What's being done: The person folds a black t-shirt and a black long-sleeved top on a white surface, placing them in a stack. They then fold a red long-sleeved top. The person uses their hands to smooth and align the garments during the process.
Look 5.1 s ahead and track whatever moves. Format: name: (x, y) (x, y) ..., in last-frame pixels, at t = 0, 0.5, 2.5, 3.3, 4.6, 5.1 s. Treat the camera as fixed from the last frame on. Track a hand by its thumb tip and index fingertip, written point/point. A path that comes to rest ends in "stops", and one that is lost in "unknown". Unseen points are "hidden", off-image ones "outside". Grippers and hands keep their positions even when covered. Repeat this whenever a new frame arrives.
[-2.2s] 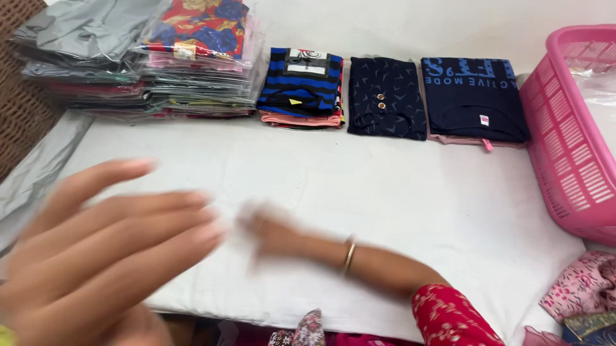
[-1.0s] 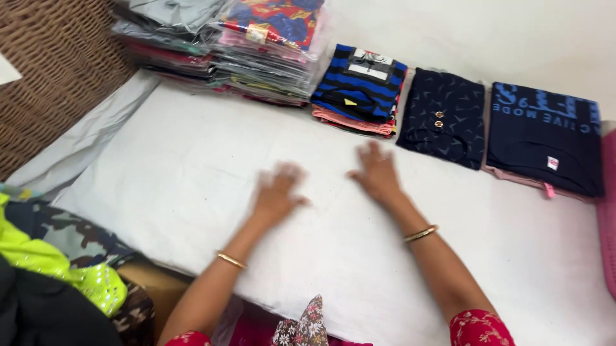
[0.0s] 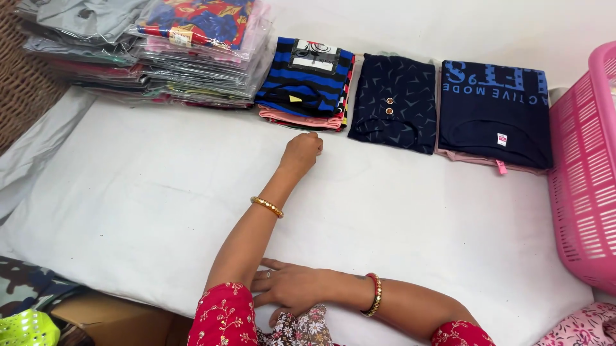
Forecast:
black t-shirt with white lettering and pink heart: hidden hidden hidden (284, 201) (320, 213) (323, 198)
left hand: (314, 150)/(316, 152) (261, 195)/(264, 195) outside (186, 106)/(214, 114) (217, 167)/(226, 152) (262, 177)/(262, 159)
right hand: (274, 328)/(249, 311) (270, 327)/(243, 315) (267, 282)/(257, 283) (429, 172)/(427, 174) (439, 162)/(445, 146) (387, 228)/(379, 201)

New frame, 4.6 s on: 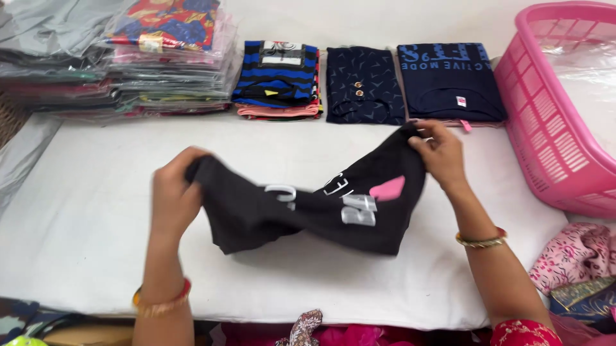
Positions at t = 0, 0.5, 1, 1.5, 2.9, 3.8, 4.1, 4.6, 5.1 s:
black t-shirt with white lettering and pink heart: (313, 207) (309, 197) (302, 194) (313, 175) (338, 188) (342, 181) (342, 182) (347, 203) (348, 211)
left hand: (204, 177)/(211, 162) (246, 187)/(242, 170) (219, 163)/(227, 150) (163, 164)/(163, 156) (248, 254)/(260, 235) (249, 217)/(235, 175) (247, 232)/(238, 191) (246, 248)/(246, 213) (273, 193)/(286, 174)
right hand: (410, 143)/(413, 128) (374, 214)/(362, 190) (380, 208)/(376, 195) (556, 151)/(548, 146) (416, 254)/(403, 238) (445, 225)/(445, 182) (445, 223)/(440, 197) (462, 240)/(461, 231) (425, 159)/(424, 143)

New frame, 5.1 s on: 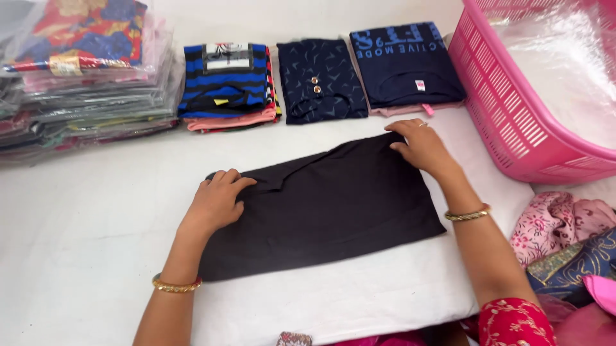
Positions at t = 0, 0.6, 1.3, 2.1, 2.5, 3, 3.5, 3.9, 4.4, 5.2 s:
black t-shirt with white lettering and pink heart: (322, 211) (323, 214) (321, 216) (318, 201) (318, 201) (317, 204) (316, 203) (316, 205) (311, 206) (311, 206)
left hand: (239, 204)/(251, 182) (225, 187)/(226, 185) (223, 186)/(213, 171) (205, 172)/(201, 163) (210, 176)/(202, 184) (214, 178)/(204, 183) (242, 207)/(239, 197) (232, 196)/(228, 194) (256, 204)/(256, 175) (260, 210)/(259, 174)
right hand: (395, 147)/(391, 131) (405, 140)/(402, 135) (399, 158)/(403, 144) (397, 147)/(400, 141) (395, 144)/(396, 135) (400, 142)/(399, 133) (406, 158)/(401, 149) (411, 154)/(410, 151) (347, 194)/(339, 154) (413, 159)/(415, 157)

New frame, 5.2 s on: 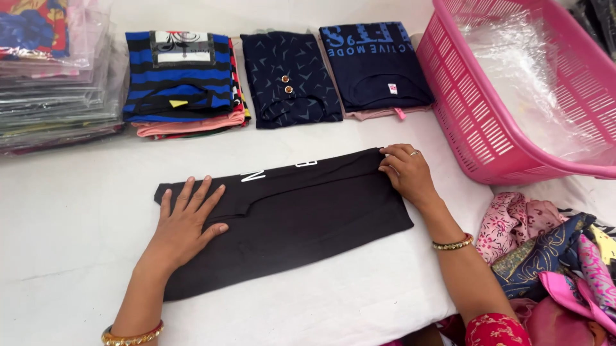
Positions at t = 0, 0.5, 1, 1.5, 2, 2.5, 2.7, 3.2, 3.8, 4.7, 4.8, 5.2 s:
black t-shirt with white lettering and pink heart: (287, 221) (284, 220) (284, 219) (275, 215) (292, 220) (287, 215) (262, 225) (212, 225) (219, 220) (288, 234) (284, 210) (288, 228)
left hand: (228, 228)/(224, 187) (227, 226)/(223, 186) (232, 227)/(229, 186) (314, 264)/(318, 221) (412, 262)/(405, 218) (402, 291)/(393, 224) (358, 310)/(342, 231) (179, 318)/(160, 273) (173, 270)/(112, 251) (190, 205)/(170, 126) (198, 172)/(192, 101) (248, 294)/(258, 260)
right hand: (382, 167)/(384, 165) (377, 170)/(370, 165) (355, 190)/(351, 158) (368, 156)/(371, 142) (371, 152)/(374, 143) (383, 145)/(367, 137) (337, 127)/(329, 120) (168, 170)/(165, 157) (167, 187)/(157, 170) (332, 157)/(326, 133) (337, 144)/(332, 119) (374, 258)/(345, 237)

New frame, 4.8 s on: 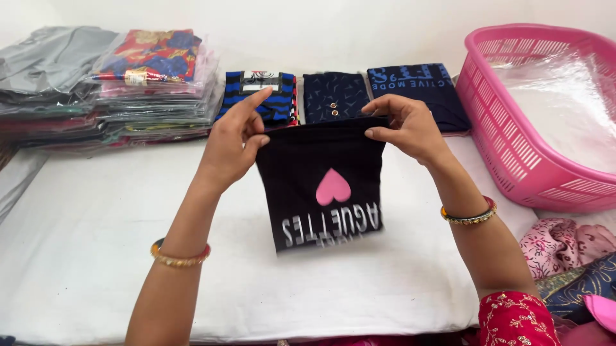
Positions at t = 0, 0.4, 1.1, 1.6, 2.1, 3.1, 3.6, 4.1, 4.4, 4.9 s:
black t-shirt with white lettering and pink heart: (322, 185) (326, 205) (330, 201) (330, 200) (329, 192) (328, 191) (327, 195) stops
left hand: (264, 141)/(267, 90) (287, 253)/(299, 227) (291, 168)/(286, 152) (289, 168)/(287, 150) (296, 211)/(285, 178) (294, 220)/(292, 198) (295, 242)/(295, 214) (288, 237)/(302, 230) (276, 239)/(297, 233) (314, 184)/(309, 160)
right hand: (369, 135)/(365, 115) (401, 243)/(374, 221) (350, 156)/(357, 143) (350, 153)/(352, 144) (362, 200)/(361, 174) (370, 218)/(362, 203) (377, 237)/(372, 213) (382, 231)/(373, 225) (385, 234)/(374, 228) (331, 186)/(328, 160)

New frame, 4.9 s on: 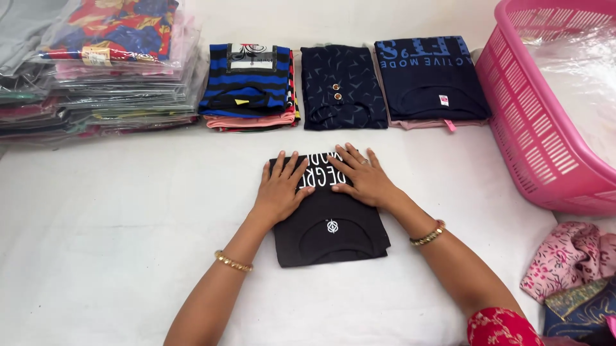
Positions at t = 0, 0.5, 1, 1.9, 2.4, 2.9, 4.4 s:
left hand: (313, 188)/(307, 159) (316, 188)/(304, 155) (316, 197)/(307, 163) (314, 211)/(321, 179) (317, 189)/(313, 159) (316, 235)/(322, 204) (293, 236)/(273, 198)
right hand: (331, 190)/(328, 158) (332, 197)/(330, 160) (340, 191)/(338, 158) (338, 232)/(329, 191) (329, 189)/(324, 160) (347, 232)/(340, 200) (362, 245)/(364, 206)

